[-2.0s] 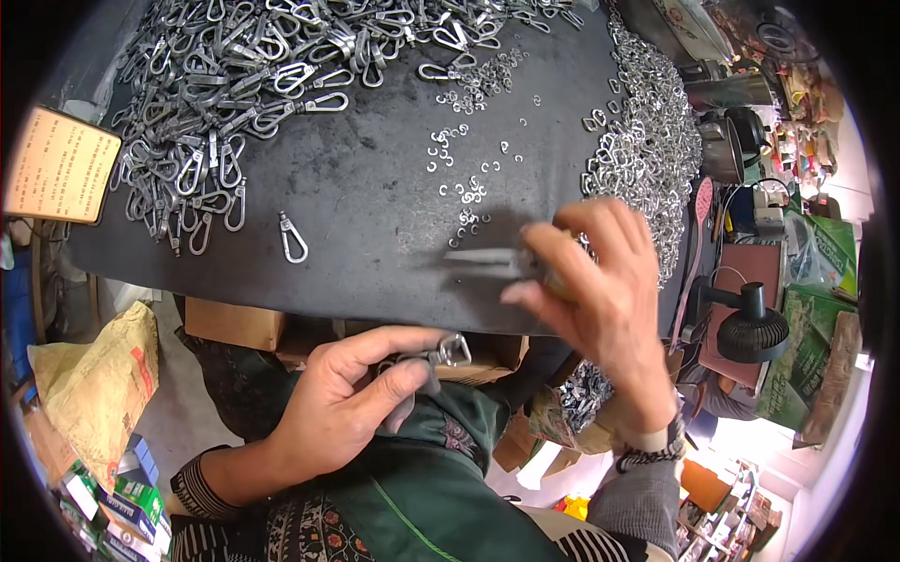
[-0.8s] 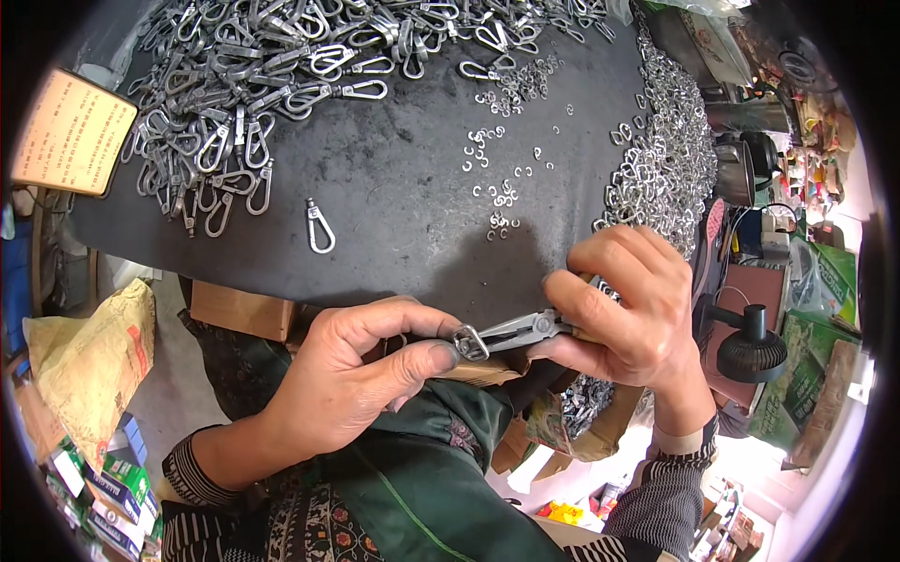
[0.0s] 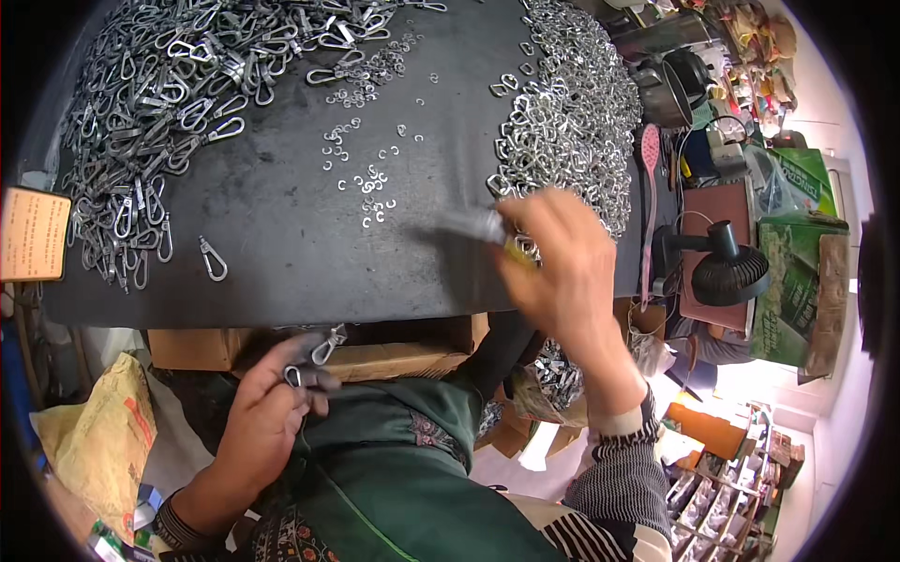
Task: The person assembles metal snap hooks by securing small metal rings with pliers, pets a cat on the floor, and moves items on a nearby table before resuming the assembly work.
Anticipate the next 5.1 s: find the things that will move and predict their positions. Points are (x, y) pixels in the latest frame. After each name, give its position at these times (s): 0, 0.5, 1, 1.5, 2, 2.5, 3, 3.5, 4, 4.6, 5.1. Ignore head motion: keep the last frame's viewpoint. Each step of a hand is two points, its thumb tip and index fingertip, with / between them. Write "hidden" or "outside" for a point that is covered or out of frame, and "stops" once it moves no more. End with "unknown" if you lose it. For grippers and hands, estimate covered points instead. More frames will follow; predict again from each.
yellow-handled needle-nose pliers: (492, 228) (465, 271) (404, 271) (408, 184) (410, 304) (400, 314) (455, 344) (523, 227) (551, 174) (511, 253) (481, 342)
metal snap hook: (300, 377) (350, 339) (341, 337) (343, 372) (288, 342) (311, 345) (380, 357) hidden hidden hidden hidden
metal snap hook: hidden hidden hidden hidden hidden hidden hidden hidden (300, 346) (383, 325) (372, 338)
metal snap hook: hidden hidden hidden hidden hidden hidden hidden hidden (275, 337) (348, 332) (337, 347)
metal swivel D-ring: hidden (414, 317) (376, 329) (367, 372) (322, 341) (338, 341) (405, 354) hidden hidden hidden hidden
metal swivel D-ring: hidden hidden hidden hidden hidden hidden hidden hidden hidden (436, 287) (395, 324)
left hand: (314, 383)/(330, 346) (355, 347)/(372, 317) (346, 339)/(366, 313) (342, 379)/(349, 359) (304, 352)/(313, 337) (316, 353)/(320, 339) (223, 311)/(177, 218) (139, 235)/(150, 201) (297, 343)/(304, 321) (384, 335)/(405, 303) (372, 345)/(394, 309)
right hand: (505, 245)/(506, 214) (421, 313)/(423, 308) (396, 297)/(404, 260) (422, 210)/(436, 176) (404, 324)/(421, 267) (392, 342)/(409, 281) (445, 361)/(468, 321) (523, 246)/(531, 228) (541, 182)/(556, 173) (443, 295)/(448, 281) (404, 340)/(408, 313)

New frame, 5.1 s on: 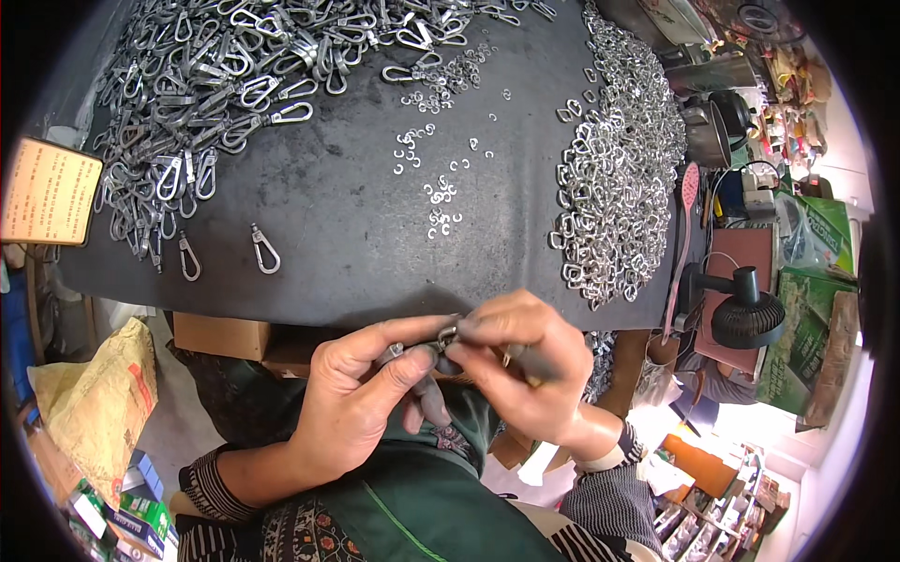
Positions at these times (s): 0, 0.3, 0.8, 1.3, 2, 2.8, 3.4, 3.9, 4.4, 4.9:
yellow-handled needle-nose pliers: (532, 362) (507, 256) (490, 250) (491, 257) (496, 347) (566, 247) (550, 325) (458, 246) (472, 241) (478, 318)
metal snap hook: (425, 347) (400, 358) (412, 382) (402, 365) (404, 361) hidden hidden hidden hidden hidden
metal snap hook: (388, 353) (372, 361) (381, 380) (371, 360) (374, 348) (402, 350) (424, 351) (401, 373) (394, 389) (365, 354)
metal swivel D-ring: (450, 336) (429, 353) (442, 380) (435, 358) (430, 369) hidden hidden hidden hidden hidden
metal swivel D-ring: hidden hidden hidden hidden hidden hidden (456, 337) (429, 368) (422, 386) (393, 349)
left hand: (425, 355)/(448, 320) (405, 366)/(425, 354) (423, 392)/(433, 370) (421, 375)/(428, 354) (410, 370)/(418, 359) (427, 300)/(448, 273) (421, 360)/(440, 320) (410, 380)/(425, 366) (402, 400)/(414, 377) (371, 365)/(388, 358)
right hand: (455, 352)/(467, 328) (501, 287)/(524, 244) (500, 275)/(514, 239) (502, 283)/(524, 257) (492, 363)/(518, 316) (575, 261)/(581, 243) (456, 345)/(480, 318) (468, 271)/(483, 228) (476, 265)/(502, 237) (477, 326)/(504, 277)

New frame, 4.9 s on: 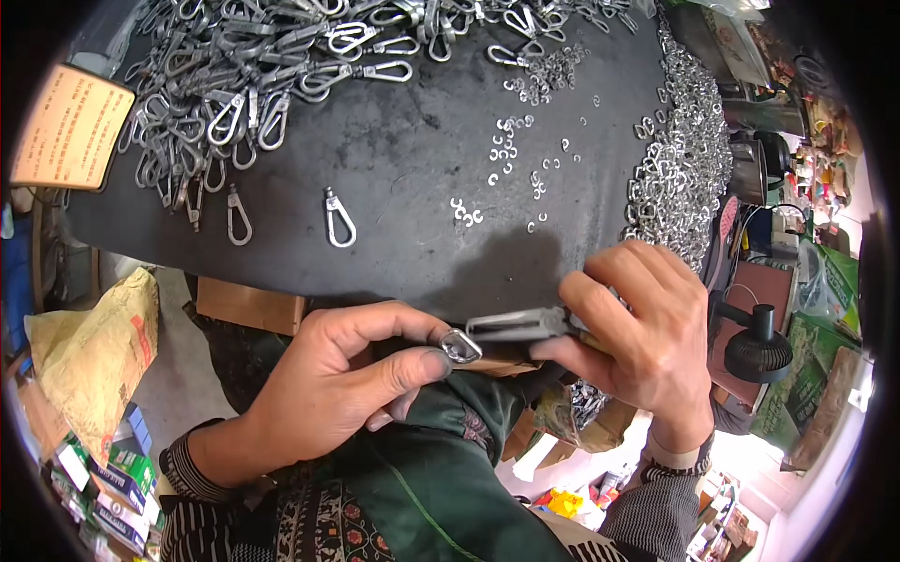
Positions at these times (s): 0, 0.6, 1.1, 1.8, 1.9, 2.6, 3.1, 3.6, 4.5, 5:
yellow-handled needle-nose pliers: (550, 323) (529, 343) (560, 364) (639, 223) (627, 234) (582, 253) (569, 261) (555, 344) (561, 312) (532, 353)
metal snap hook: (429, 348) (436, 357) (495, 355) hidden hidden hidden hidden hidden hidden hidden
metal snap hook: hidden hidden hidden (358, 298) (410, 324) (445, 348) (450, 354) (468, 355) hidden hidden
metal snap hook: hidden hidden hidden (338, 274) (385, 316) (416, 347) (421, 351) (437, 348) (473, 350) (464, 350)
metal swivel D-ring: (460, 346) (466, 361) (514, 358) hidden hidden hidden hidden hidden hidden hidden
metal swivel D-ring: hidden hidden hidden hidden hidden (476, 346) (481, 353) (494, 364) hidden hidden
metal swivel D-ring: hidden hidden hidden hidden hidden hidden hidden hidden (537, 326) (509, 352)
small metal C-ring: (530, 226) (530, 226) (530, 226) (530, 226) (530, 226) (530, 226) (510, 243) hidden hidden hidden
left hand: (436, 361)/(451, 354) (445, 372)/(455, 358) (282, 138)/(250, 86) (331, 302)/(376, 254) (408, 326)/(427, 295) (453, 360)/(469, 340) (459, 362)/(472, 349) (484, 370)/(490, 353) (472, 360)/(495, 336) (485, 356)/(504, 334)
right hand: (545, 331)/(582, 288) (522, 362)/(553, 311) (552, 378)/(580, 350) (641, 238)/(652, 222) (629, 246)/(642, 226) (570, 282)/(599, 243) (570, 282)/(595, 250) (548, 359)/(579, 312) (560, 333)/(558, 308) (537, 359)/(536, 332)

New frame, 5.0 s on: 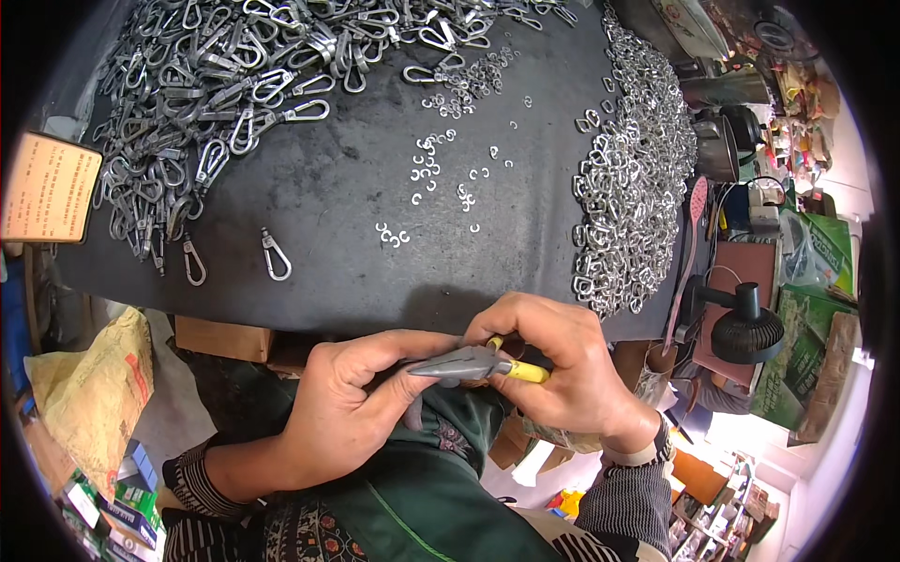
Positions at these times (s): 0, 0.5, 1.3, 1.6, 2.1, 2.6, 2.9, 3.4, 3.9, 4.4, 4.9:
yellow-handled needle-nose pliers: (481, 362) (472, 225) (468, 336) (478, 372) (543, 329) (562, 254) (480, 323) (539, 262) (531, 255) (523, 257) (522, 350)
metal snap hook: (412, 364) (404, 386) (379, 363) (380, 388) hidden hidden hidden hidden hidden hidden hidden
metal snap hook: hidden hidden hidden hidden hidden (289, 328) (413, 344) (409, 387) (410, 380) (406, 353) (422, 364)
metal snap hook: hidden hidden hidden hidden hidden hidden hidden (374, 399) (371, 382) (367, 363) (373, 361)
metal swivel D-ring: (461, 362) (435, 388) (407, 361) (413, 390) hidden hidden hidden hidden hidden hidden hidden
metal swivel D-ring: hidden hidden hidden hidden hidden hidden (440, 333) (440, 388) (441, 379) (443, 351) (453, 368)
left hand: (432, 368)/(452, 346) (412, 396)/(425, 380) (381, 371)/(392, 362) (395, 408)/(391, 377) (221, 135)/(244, 102) (279, 320)/(298, 280) (408, 358)/(429, 320) (422, 396)/(430, 382) (424, 395)/(434, 370) (422, 361)/(434, 344) (427, 367)/(440, 358)
right hand: (488, 368)/(481, 341) (491, 249)/(499, 205) (465, 360)/(487, 304) (472, 386)/(494, 343) (553, 337)/(564, 318) (565, 266)/(569, 250) (440, 337)/(447, 324) (533, 284)/(564, 263) (535, 274)/(558, 249) (526, 276)/(553, 258) (517, 367)/(550, 312)

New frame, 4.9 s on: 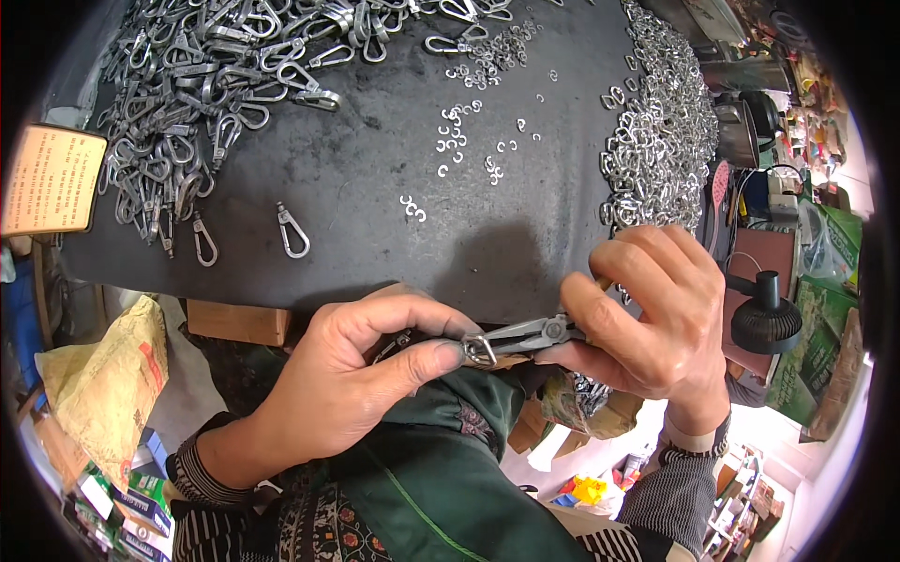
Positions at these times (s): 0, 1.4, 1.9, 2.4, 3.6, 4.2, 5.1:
yellow-handled needle-nose pliers: (553, 330) (575, 325) (489, 211) (494, 210) (570, 285) (572, 272) (492, 232)
metal snap hook: (395, 343) (453, 336) (400, 359) (400, 350) hidden hidden hidden
metal snap hook: hidden hidden hidden hidden (287, 49) (420, 340) (382, 364)
metal snap hook: hidden hidden hidden hidden hidden (380, 385) (377, 412)
metal swivel D-ring: hidden (479, 321) (433, 354) (435, 344) hidden hidden hidden
left hand: (453, 349)/(465, 338) (452, 340)/(475, 306) (414, 366)/(426, 348) (413, 361)/(425, 335) (273, 103)/(301, 72) (401, 326)/(415, 306) (382, 369)/(402, 343)
right hand: (547, 348)/(582, 291) (480, 338)/(501, 309) (513, 241)/(518, 195) (517, 233)/(522, 188) (585, 300)/(600, 284) (556, 285)/(561, 263) (489, 257)/(526, 237)

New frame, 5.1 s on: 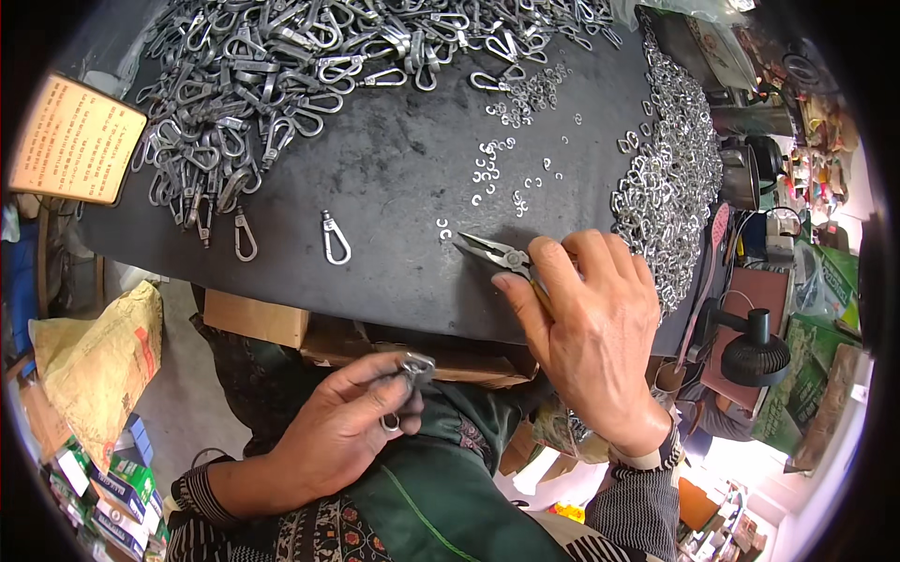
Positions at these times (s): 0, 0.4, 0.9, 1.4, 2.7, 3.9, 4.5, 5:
yellow-handled needle-nose pliers: (513, 260) (496, 259) (517, 324) (513, 376) (514, 272) (514, 341) (523, 371) (635, 200)
metal snap hook: (398, 374) (394, 384) (401, 356) (429, 377) hidden hidden hidden hidden
metal snap hook: (390, 419) (378, 428) hidden hidden (426, 354) (404, 360) (442, 364) hidden
metal swivel D-ring: (418, 365) (422, 380) (425, 353) (450, 387) hidden hidden hidden hidden
metal swivel D-ring: hidden hidden hidden hidden (456, 347) (432, 356) (468, 367) hidden
small metal C-ring: (446, 235) (435, 237) (426, 328) hidden hidden hidden hidden hidden
small metal C-ring: (442, 223) (442, 223) (442, 223) (442, 223) (442, 223) (424, 354) hidden hidden
left hand: (398, 378)/(418, 355) (405, 398)/(418, 379) (402, 371)/(413, 356) (444, 393)/(453, 378) (429, 355)/(447, 342) (407, 358)/(427, 352) (407, 161)/(452, 114) outside
right hand: (509, 282)/(544, 267) (495, 284)/(528, 265) (510, 342)/(539, 299) (512, 389)/(546, 351) (499, 309)/(530, 265) (519, 353)/(544, 301) (519, 390)/(544, 360) (638, 217)/(648, 213)

